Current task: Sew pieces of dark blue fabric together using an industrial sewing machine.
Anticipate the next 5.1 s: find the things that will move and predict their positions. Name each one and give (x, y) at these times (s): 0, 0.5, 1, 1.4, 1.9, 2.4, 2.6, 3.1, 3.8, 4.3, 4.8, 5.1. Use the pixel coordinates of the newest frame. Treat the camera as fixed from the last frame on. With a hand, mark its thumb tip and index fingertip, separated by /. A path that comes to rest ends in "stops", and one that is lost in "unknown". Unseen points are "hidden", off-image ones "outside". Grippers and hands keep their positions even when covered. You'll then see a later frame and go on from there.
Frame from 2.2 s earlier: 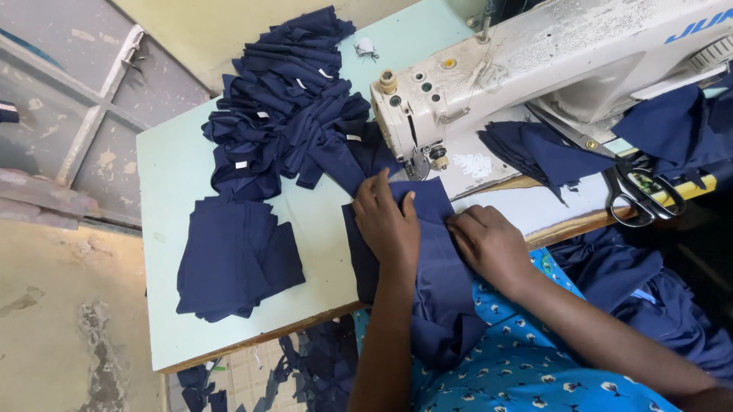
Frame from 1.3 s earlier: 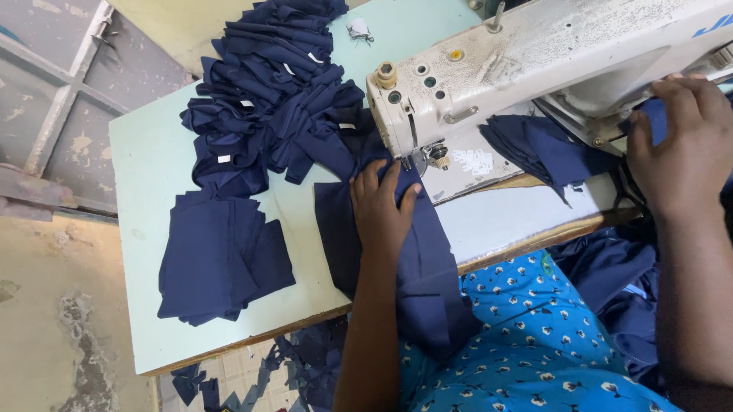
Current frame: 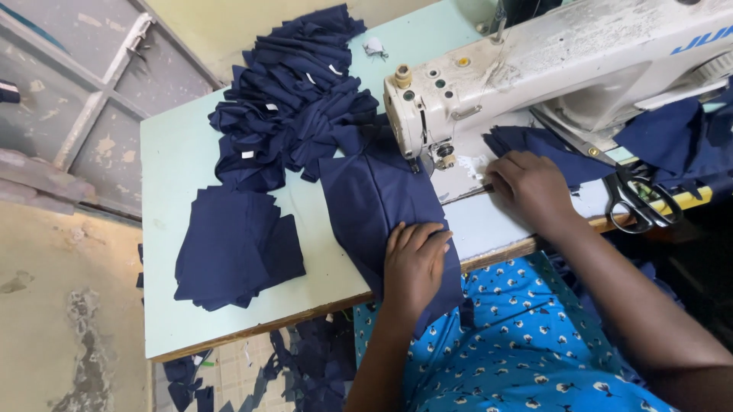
dark blue fabric panel: (389, 227) (389, 223) (385, 222) (385, 217) (385, 193) (380, 182) (380, 188) (378, 200) (374, 200) (378, 183) (380, 173) (373, 166)
small dark blue fabric triangle: hidden hidden hidden hidden (557, 151) (552, 158) (470, 228) (432, 251) (420, 229) (425, 211) (423, 201) (415, 189)
tiny white label: hidden (448, 229) (433, 218) (428, 207) hidden hidden hidden hidden hidden hidden hidden hidden
left hand: (447, 245)/(451, 232) (446, 229)/(444, 228) (429, 218)/(429, 217) (425, 214)/(408, 190) (399, 159)/(376, 135) (415, 209)/(412, 185) (471, 244)/(441, 185) (415, 246)/(406, 246) (434, 234)/(429, 212) (432, 214)/(428, 193) (429, 206)/(429, 184) (424, 194)/(416, 183)
right hand: (495, 181)/(493, 172) (456, 229)/(453, 226) (455, 241)/(442, 220) (456, 239)/(438, 213) (445, 188)/(439, 169) (555, 142)/(551, 139) (468, 233)/(465, 216) (456, 222)/(451, 221) (436, 195)/(428, 187) (447, 198)/(431, 184) (449, 194)/(432, 175) (634, 122)/(632, 95)

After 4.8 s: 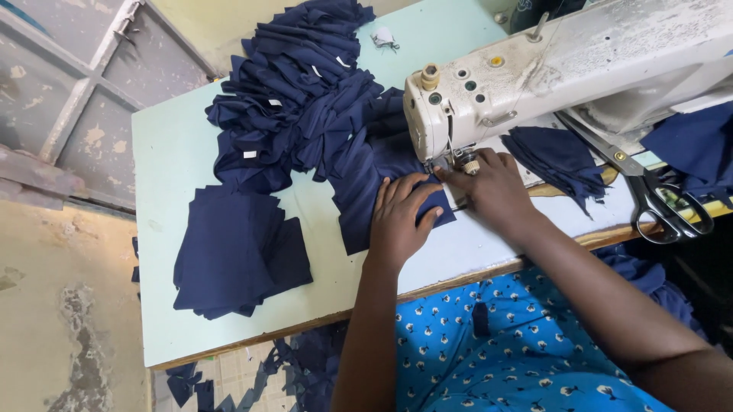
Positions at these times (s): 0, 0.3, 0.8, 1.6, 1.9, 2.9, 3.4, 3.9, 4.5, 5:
dark blue fabric panel: (389, 175) (383, 168) (385, 154) (358, 145) stops
dark blue fabric panel: hidden hidden hidden (241, 233) (238, 220) (499, 270) (421, 278) (416, 271) (426, 279) (423, 274)
small dark blue fabric triangle: (433, 204) (426, 191) (416, 183) hidden hidden hidden hidden hidden hidden hidden
small dark blue fabric triangle: hidden hidden hidden hidden hidden hidden hidden (520, 192) (456, 216) (444, 206)
small dark blue fabric triangle: hidden hidden hidden hidden hidden hidden hidden hidden (546, 205) (591, 176)
left hand: (440, 210)/(441, 187) (435, 197)/(427, 186) (430, 192)/(421, 174) (239, 209)/(208, 202) (231, 232)/(224, 228) (388, 241)/(408, 225) (383, 243)/(402, 237) (519, 217)/(542, 196) (455, 211)/(439, 221) (436, 208)/(415, 185)
right hand: (461, 196)/(442, 176) (668, 126)/(668, 96) (682, 147)/(681, 111) (470, 234)/(462, 220) (464, 233)/(454, 218) (568, 295)/(565, 263) (475, 266)/(465, 252) (547, 222)/(543, 204) (550, 185)/(555, 187) (458, 249)/(457, 243)

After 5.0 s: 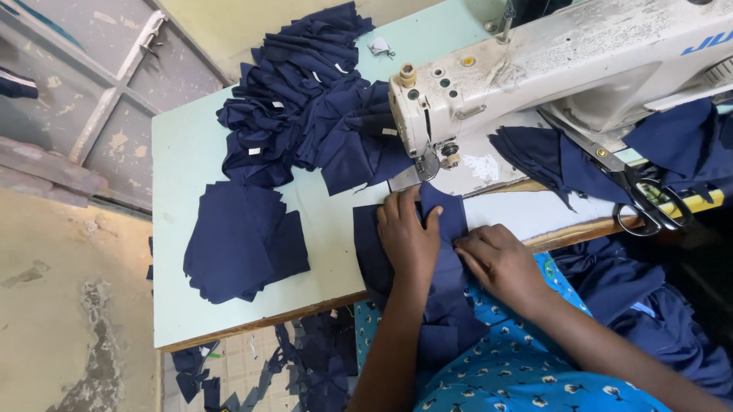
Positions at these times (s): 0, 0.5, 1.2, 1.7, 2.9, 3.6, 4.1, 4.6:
dark blue fabric panel: (421, 275) (409, 264) (408, 257) (400, 237) (403, 248) (394, 247) (401, 246) (407, 243)
small dark blue fabric triangle: (444, 209) (430, 206) (430, 204) (418, 184) hidden hidden hidden hidden
tiny white label: hidden hidden hidden hidden (504, 189) (463, 243) (444, 249) (448, 240)
left hand: (437, 211)/(416, 188) (432, 204)/(422, 182) (428, 202)/(422, 185) (428, 188)/(416, 167) (463, 262)/(465, 244) (465, 241)/(465, 233) (442, 241)/(443, 243) (448, 239)/(434, 225)
right hand: (458, 251)/(456, 245) (567, 163)/(576, 142) (654, 134)/(659, 112) (658, 136)/(664, 111) (510, 192)/(513, 188) (471, 245)/(465, 242) (456, 295)/(449, 272) (461, 267)/(459, 245)

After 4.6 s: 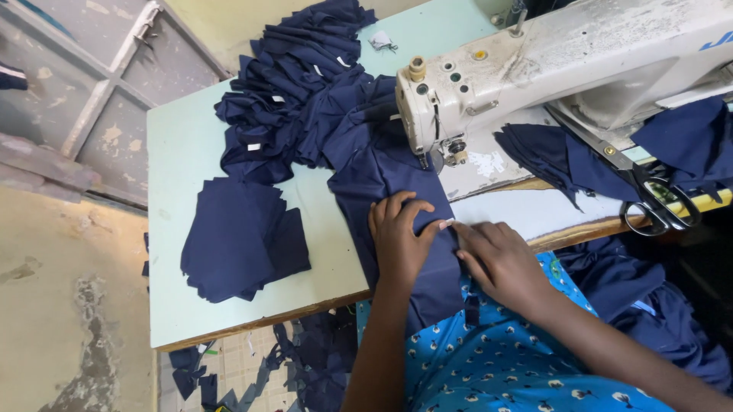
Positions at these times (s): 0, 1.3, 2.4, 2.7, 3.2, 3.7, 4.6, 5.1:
dark blue fabric panel: (403, 229) (394, 191) (384, 202) (384, 202) (388, 199) (393, 178) (385, 155) (382, 125)
small dark blue fabric triangle: (596, 169) (596, 169) (473, 266) (431, 238) (436, 229) (437, 202) (425, 175) (401, 161)
tiny white label: (444, 224) hidden (372, 103) stops
left hand: (444, 226)/(430, 211) (412, 168)/(394, 137) (467, 261)/(464, 249) (419, 244)/(411, 238) (452, 240)/(444, 218) (451, 208)/(442, 187) (443, 196)/(421, 151) (385, 104)/(355, 66)
right hand: (457, 253)/(455, 230) (507, 185)/(512, 165) (481, 247)/(473, 251) (441, 214)/(439, 206) (453, 195)/(444, 191) (456, 190)/(446, 177) (646, 150)/(645, 128) (545, 203)/(537, 173)

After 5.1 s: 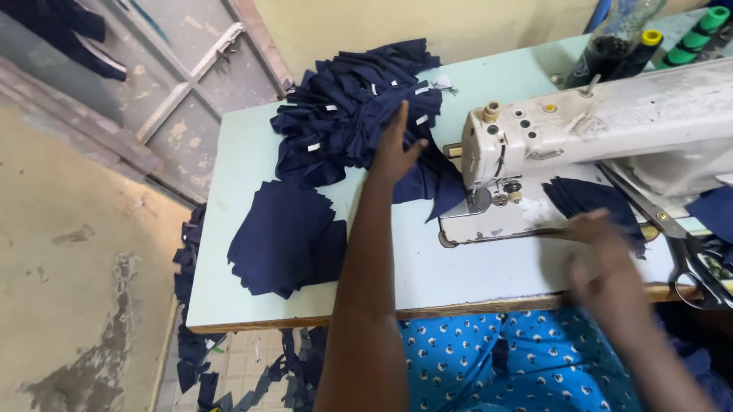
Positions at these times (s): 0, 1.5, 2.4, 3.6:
dark blue fabric panel: (421, 158) (407, 170) stops
dark blue fabric panel: (281, 235) (472, 305) (436, 297) (430, 281)
small dark blue fabric triangle: hidden hidden (573, 207) (558, 276)
left hand: (428, 139)/(405, 101) (491, 292)/(487, 274) (369, 269)/(385, 270) (534, 266)/(552, 263)
right hand: (577, 258)/(573, 228) (594, 286)/(585, 231) (465, 387)/(451, 368) (574, 283)/(577, 259)

